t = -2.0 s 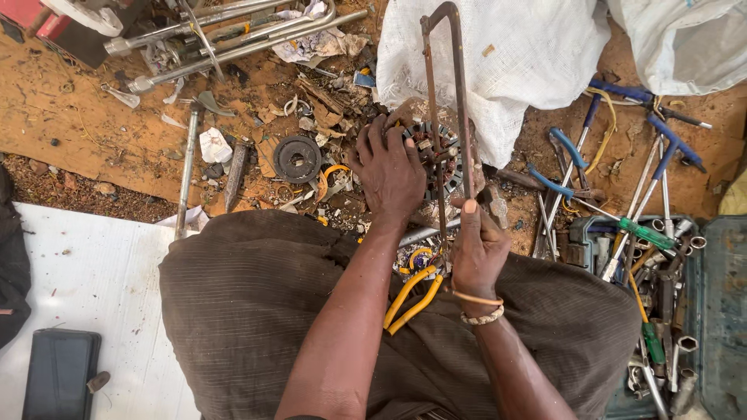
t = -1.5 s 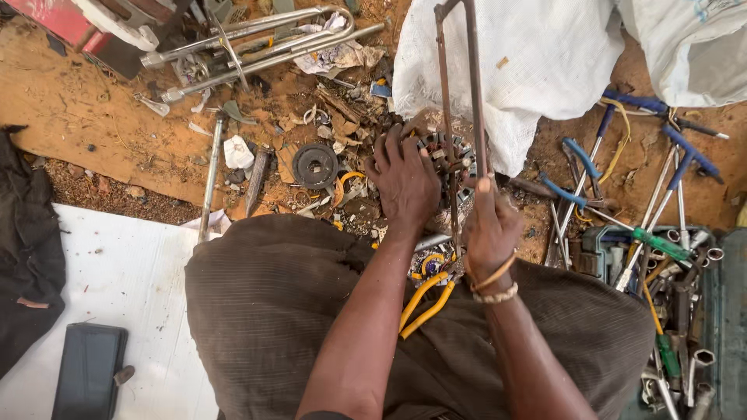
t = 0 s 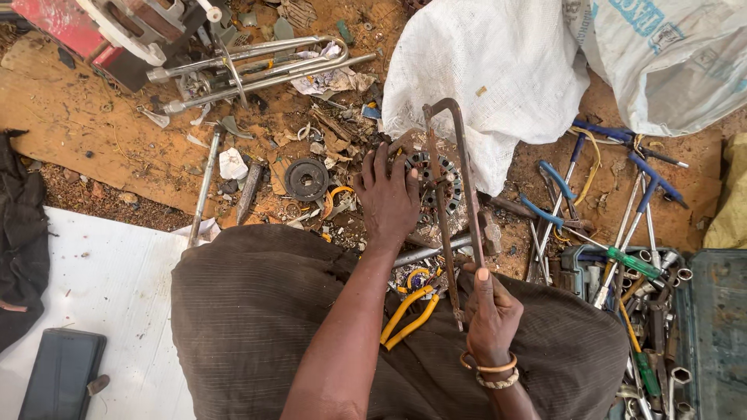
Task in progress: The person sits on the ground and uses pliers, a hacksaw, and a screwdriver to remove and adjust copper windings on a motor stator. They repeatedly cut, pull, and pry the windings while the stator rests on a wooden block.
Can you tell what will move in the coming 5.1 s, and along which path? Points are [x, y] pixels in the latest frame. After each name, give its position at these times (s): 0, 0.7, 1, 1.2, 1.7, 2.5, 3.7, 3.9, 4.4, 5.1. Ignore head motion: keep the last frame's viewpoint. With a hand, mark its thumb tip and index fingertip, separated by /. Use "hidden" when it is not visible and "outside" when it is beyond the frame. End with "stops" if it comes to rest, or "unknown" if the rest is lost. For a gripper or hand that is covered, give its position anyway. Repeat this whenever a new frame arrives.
rusty metal hacksaw: [456, 204] [455, 205] [461, 187] [450, 161] [448, 143] [467, 215] [667, 348] [649, 385] [646, 364] [646, 364]
round motor stator with copper windings: [433, 184] [434, 185] [436, 185] [434, 186] [433, 185] [428, 187] [418, 189] [417, 189] [406, 187] [416, 185]
left hand: [412, 173]/[401, 156] [411, 181]/[401, 158] [413, 184]/[405, 157] [413, 182]/[404, 155] [413, 185]/[406, 153] [406, 179]/[395, 164] [396, 172]/[381, 158] [390, 173]/[376, 159] [372, 173]/[365, 155] [375, 319]/[361, 292]
right hand: [485, 278]/[470, 269] [483, 264]/[466, 261] [495, 254]/[476, 255] [483, 234]/[468, 240] [482, 224]/[464, 227] [495, 288]/[477, 282] outside outside [620, 355]/[626, 349] [585, 412]/[594, 410]

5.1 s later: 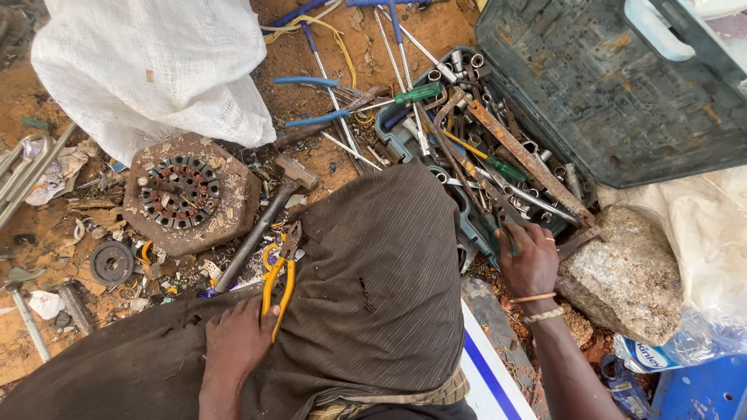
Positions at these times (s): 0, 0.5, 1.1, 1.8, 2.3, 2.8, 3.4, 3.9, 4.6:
yellow-shafted screwdriver with green handle: [483, 156] [483, 156] [379, 173] [294, 192] [269, 170] [234, 176] [299, 206] [302, 222] [272, 186]
round motor stator with copper windings: [180, 191] [180, 191] [190, 181] [195, 181] [195, 175] [198, 177] [202, 178] [204, 178] [202, 169]
left hand: [274, 308]/[256, 295] [276, 314]/[262, 291] [229, 204]/[151, 179] [237, 198]/[168, 178] [233, 188]/[173, 179] [240, 195]/[169, 173] [251, 207]/[172, 173] [250, 208]/[173, 172] [244, 190]/[176, 166]
right hand: [502, 232]/[510, 224] [506, 179]/[508, 161] [396, 192]/[394, 174] [301, 198]/[298, 184] [291, 176]/[281, 163] [259, 173]/[257, 168] [304, 214]/[294, 197] [312, 233]/[298, 214] [285, 200]/[266, 182]

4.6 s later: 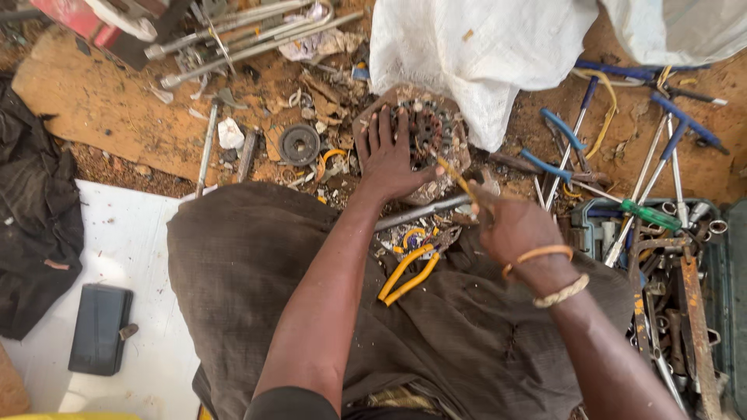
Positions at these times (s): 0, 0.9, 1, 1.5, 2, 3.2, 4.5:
yellow-shafted screwdriver with green handle: [469, 192] [482, 223] [476, 236] [460, 227] [475, 194] [472, 228] [470, 198]
right hand: [481, 217]/[471, 188] [486, 236]/[486, 216] [479, 249]/[483, 228] [460, 242]/[465, 220] [489, 222]/[486, 201] [476, 245]/[481, 223] [482, 227]/[475, 192]

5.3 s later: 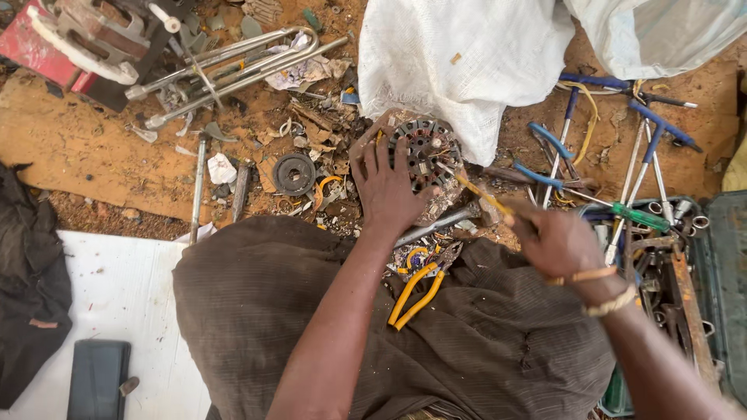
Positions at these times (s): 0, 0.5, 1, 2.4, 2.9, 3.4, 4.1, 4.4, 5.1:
yellow-shafted screwdriver with green handle: [496, 204] [464, 228] [464, 218] [459, 258] [457, 253] [453, 239] [458, 228] [463, 212] [471, 252]
left hand: [435, 192]/[398, 139] [433, 198]/[402, 134] [435, 194]/[402, 132] [426, 208]/[400, 137] [426, 209]/[402, 137] [426, 210]/[400, 137] [432, 198]/[404, 130] stops
right hand: [510, 219]/[502, 203] [471, 250]/[468, 224] [481, 239]/[468, 208] [462, 273]/[464, 248] [460, 277]/[463, 253] [461, 271]/[461, 246] [470, 255]/[462, 220] [493, 252]/[477, 216] [475, 270]/[480, 246]

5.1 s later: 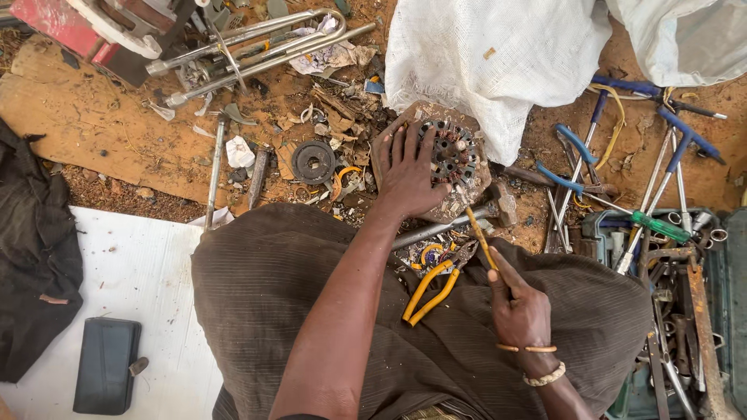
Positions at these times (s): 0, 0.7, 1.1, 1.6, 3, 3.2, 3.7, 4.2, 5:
yellow-shafted screwdriver with green handle: [487, 252] [464, 241] [462, 237] [493, 192] [481, 215] [480, 216] [485, 204] [483, 211] [473, 252]
left hand: [447, 192]/[429, 126] [442, 202]/[425, 131] [442, 202]/[428, 131] [446, 201]/[432, 131] [451, 195]/[424, 123] [449, 191]/[422, 121] [447, 200]/[431, 123] [447, 201]/[442, 128] [444, 208]/[440, 131]
right hand: [490, 270]/[496, 246] [464, 274]/[468, 242] [469, 269]/[472, 236] [504, 200]/[494, 193] [499, 250]/[491, 217] [497, 247]/[490, 218] [514, 237]/[497, 214] [503, 238]/[492, 217] [475, 276]/[479, 253]

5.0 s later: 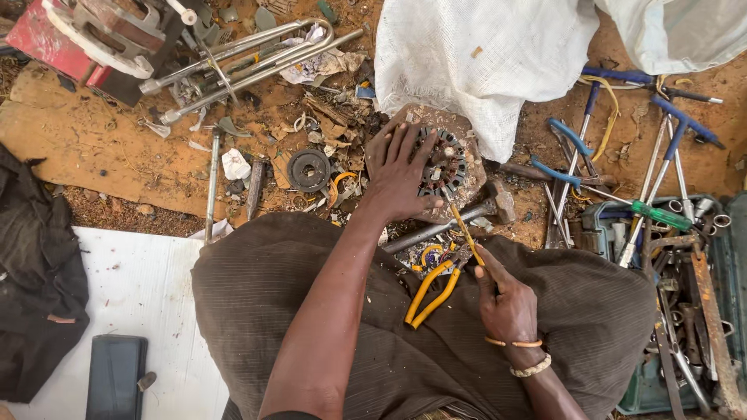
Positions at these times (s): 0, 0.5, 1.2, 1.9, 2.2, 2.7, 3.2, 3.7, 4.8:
yellow-shafted screwdriver with green handle: [474, 250] [489, 219] [489, 205] [469, 249] [464, 236] [500, 237] [476, 254] [470, 236] [483, 249]
left hand: [442, 208]/[433, 131] [443, 201]/[439, 136] [440, 203]/[447, 140] [440, 209]/[431, 130] [439, 209]/[433, 134] [453, 201]/[426, 134] [446, 206]/[435, 134] [441, 208]/[435, 135] [447, 211]/[430, 139]
right hand: [477, 274]/[480, 250] [516, 243]/[498, 225] [507, 216]/[497, 207] [479, 271]/[482, 250] [476, 266]/[471, 240] [505, 249]/[503, 227] [479, 275]/[483, 252] [480, 259]/[475, 232] [491, 271]/[491, 246]

